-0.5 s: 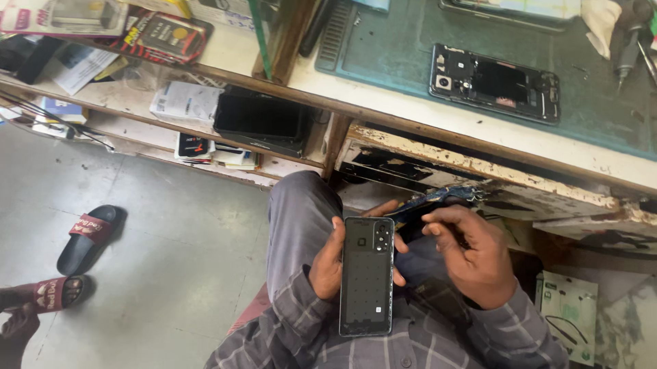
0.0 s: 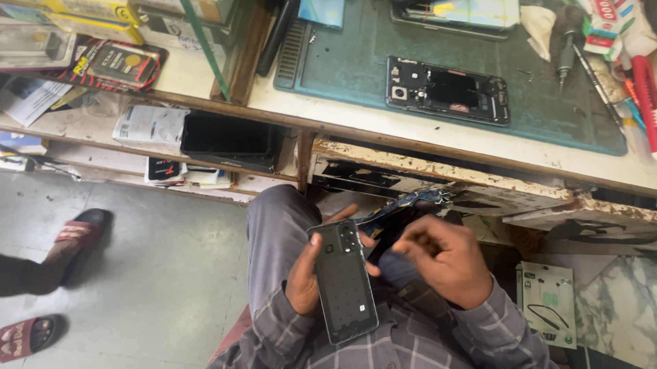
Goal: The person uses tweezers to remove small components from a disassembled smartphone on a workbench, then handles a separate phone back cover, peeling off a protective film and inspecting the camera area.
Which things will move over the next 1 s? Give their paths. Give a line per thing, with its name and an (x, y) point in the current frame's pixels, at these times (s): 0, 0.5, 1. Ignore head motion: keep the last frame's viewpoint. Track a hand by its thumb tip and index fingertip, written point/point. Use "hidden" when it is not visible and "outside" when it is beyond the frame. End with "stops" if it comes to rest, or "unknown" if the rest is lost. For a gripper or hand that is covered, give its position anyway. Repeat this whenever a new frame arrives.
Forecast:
black phone back cover: (344, 281) (354, 249) (358, 256)
left hand: (311, 229)/(351, 207) (325, 228)/(338, 227) (349, 255)/(353, 230)
right hand: (399, 245)/(401, 242) (377, 257)/(379, 261) (390, 259)/(388, 259)

